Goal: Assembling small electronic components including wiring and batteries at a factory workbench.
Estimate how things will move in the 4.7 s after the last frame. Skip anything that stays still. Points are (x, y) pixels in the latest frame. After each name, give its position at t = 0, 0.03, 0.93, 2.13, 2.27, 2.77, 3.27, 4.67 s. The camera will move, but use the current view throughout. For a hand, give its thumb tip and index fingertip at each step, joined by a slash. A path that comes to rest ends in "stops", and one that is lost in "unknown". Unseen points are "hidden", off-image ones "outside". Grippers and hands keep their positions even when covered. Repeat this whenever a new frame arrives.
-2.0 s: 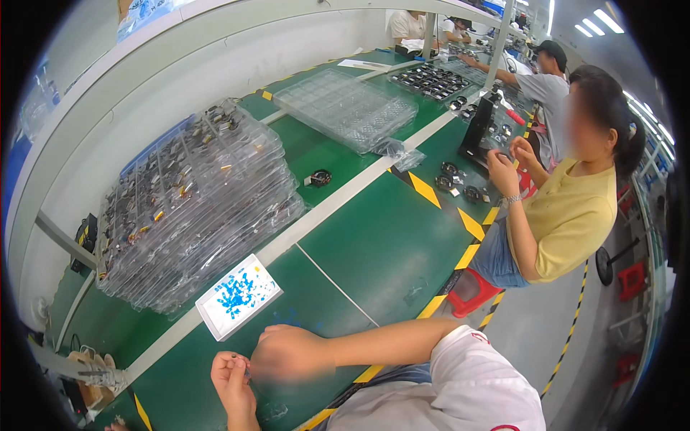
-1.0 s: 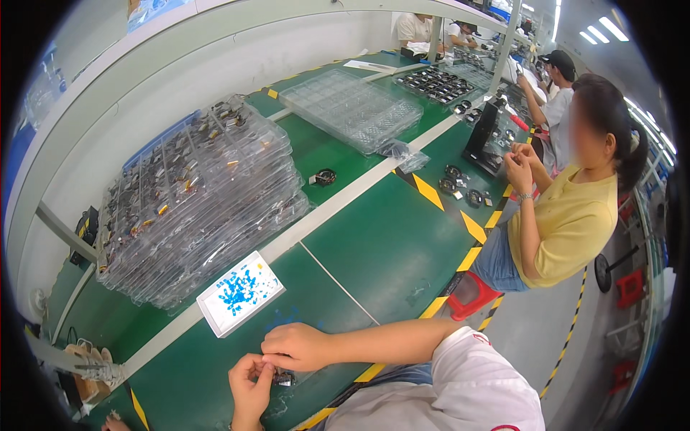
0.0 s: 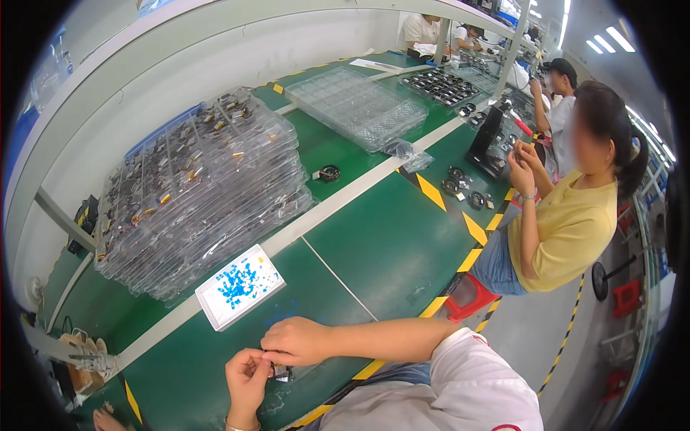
right hand: (269, 357)/(278, 351) (269, 358)/(278, 351) (268, 359)/(262, 358) (268, 357)/(274, 351) (267, 352)/(271, 345) (269, 353)/(269, 349) (272, 356)/(272, 354) (274, 290)/(273, 286)

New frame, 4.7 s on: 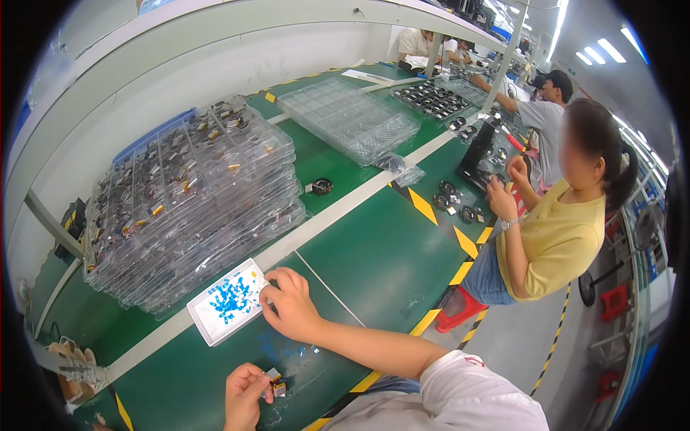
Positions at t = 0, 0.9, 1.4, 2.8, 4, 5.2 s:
small circuit board with silver battery: (272, 376) (266, 372) (275, 355) (296, 303) (299, 293) (275, 332)
round black watch case: hidden hidden hidden hidden (178, 423) (238, 384)
left hand: (265, 377)/(261, 379) (247, 366)/(251, 365) (264, 358)/(263, 350) (282, 387)/(274, 381) (178, 412)/(160, 406) (237, 387)/(219, 373)
right hand: (268, 304)/(267, 300) (263, 335)/(262, 326) (279, 359)/(274, 354) (294, 304)/(292, 297) (306, 294)/(303, 292) (280, 331)/(270, 326)

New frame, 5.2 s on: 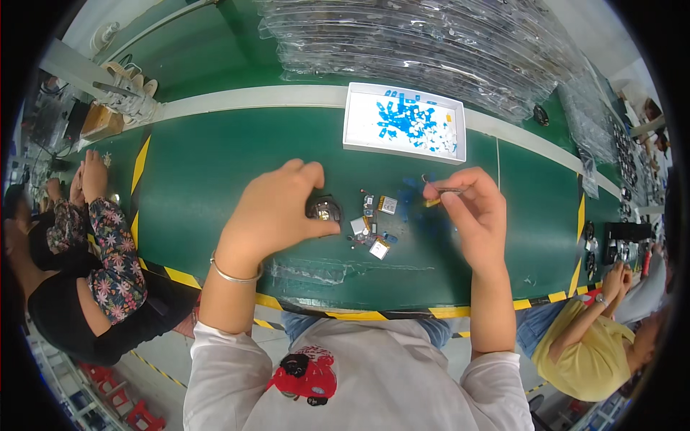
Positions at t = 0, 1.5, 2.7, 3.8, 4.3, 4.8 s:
small circuit board with silver battery: (439, 193) (425, 230) (420, 228) (416, 208) (411, 208) (398, 196)
round black watch case: (323, 210) (388, 214) (388, 214) (378, 219) (378, 220) (380, 233)
left hand: (318, 212)/(315, 182) (393, 217)/(408, 208) (395, 220)/(407, 207) (382, 210)/(394, 207) (382, 212)/(390, 212) (394, 215)/(397, 217)
right hand: (442, 196)/(443, 182) (412, 224)/(419, 218) (412, 223)/(415, 216) (419, 217)/(420, 193) (420, 209)/(425, 201) (418, 212)/(413, 194)

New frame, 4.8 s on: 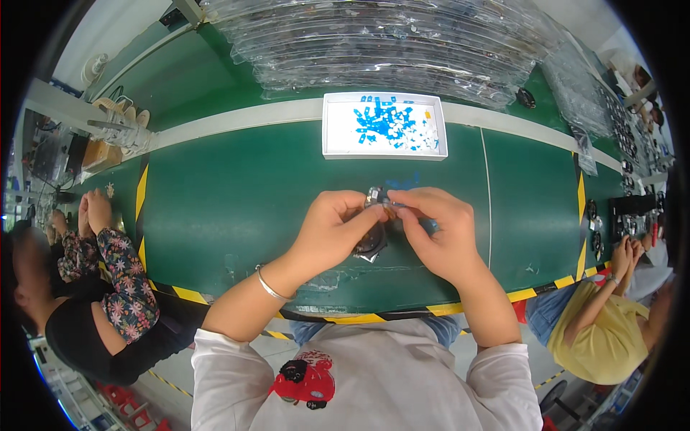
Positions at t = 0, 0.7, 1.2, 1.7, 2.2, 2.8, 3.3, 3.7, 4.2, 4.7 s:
small circuit board with silver battery: (382, 198) (364, 185) (372, 190) (351, 177) (364, 185) (388, 184) (388, 182) (373, 182) (466, 143) hidden
round black watch case: (369, 236) (358, 229) (359, 231) (343, 215) (352, 226) (365, 214) (366, 211) (359, 211) (463, 153) hidden
left hand: (380, 218)/(384, 219) (372, 204)/(377, 198) (378, 214)/(380, 208) (360, 190)/(365, 188) (368, 200)/(374, 198) (372, 213)/(381, 192) (372, 213)/(382, 190) (365, 199)/(375, 195) (368, 204)/(372, 179) (341, 208)/(354, 200)
right hand: (402, 212)/(394, 195) (391, 215)/(389, 210) (397, 211)/(395, 208) (411, 201)/(409, 189) (390, 213)/(390, 205) (390, 211)/(393, 205) (390, 206)/(390, 202) (408, 192)/(399, 186) (494, 152)/(495, 148) (555, 157)/(566, 156)

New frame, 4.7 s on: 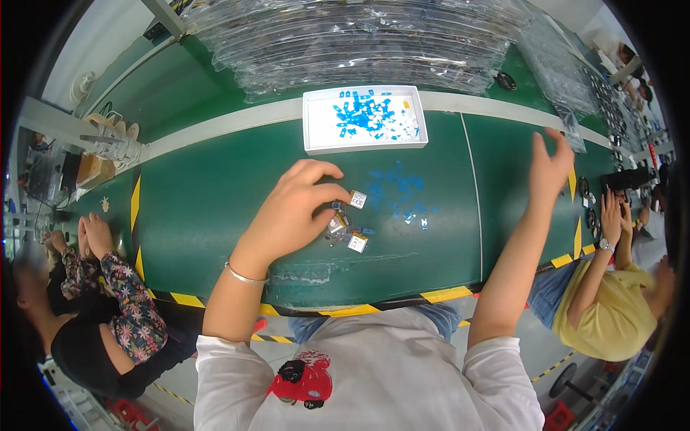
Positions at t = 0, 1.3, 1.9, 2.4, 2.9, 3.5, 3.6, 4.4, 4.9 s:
small circuit board with silver battery: (354, 199) (361, 194) (354, 221) (364, 198) (362, 194) (393, 166) (393, 165) (379, 184) (389, 189)
round black watch case: hidden (163, 213) (163, 213) (163, 213) (163, 213) (163, 213) (166, 213) (319, 197) (346, 198)
left hand: (327, 204)/(340, 195) (360, 204)/(365, 207) (356, 211)/(358, 225) (358, 207)/(360, 212) (358, 207)/(360, 211) (222, 163)/(205, 147) (201, 174)/(185, 159) (340, 216)/(331, 184) (343, 203)/(341, 182)
right hand: (538, 137)/(550, 134) (370, 198)/(364, 186) (368, 211)/(364, 201) (372, 198)/(367, 188) (404, 151)/(402, 146) (401, 176)/(399, 168) (402, 175)/(401, 167) (384, 188)/(385, 181) (384, 196)/(376, 183)

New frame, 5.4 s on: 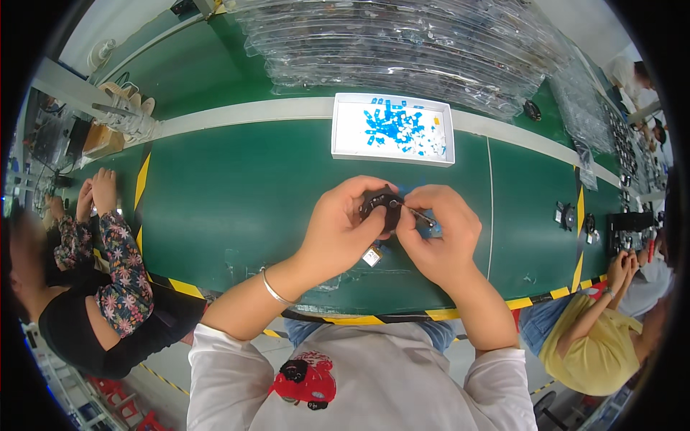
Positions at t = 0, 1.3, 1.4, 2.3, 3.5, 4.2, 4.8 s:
small circuit board with silver battery: (419, 217) (407, 228) (408, 228) (415, 207) (410, 208) (408, 202) (386, 197)
round black watch case: (381, 210) (378, 210) (378, 210) (376, 212) (372, 218) (371, 218) (373, 236)
left hand: (382, 209)/(390, 191) (384, 213)/(398, 195) (384, 213)/(397, 195) (382, 205)/(393, 197) (376, 211)/(387, 207) (373, 211)/(388, 204) (394, 218)/(395, 221)
right hand: (406, 213)/(411, 206) (399, 215)/(399, 210) (399, 215)/(398, 209) (405, 212)/(401, 202) (399, 215)/(395, 206) (402, 212)/(395, 198) (404, 207)/(404, 190)

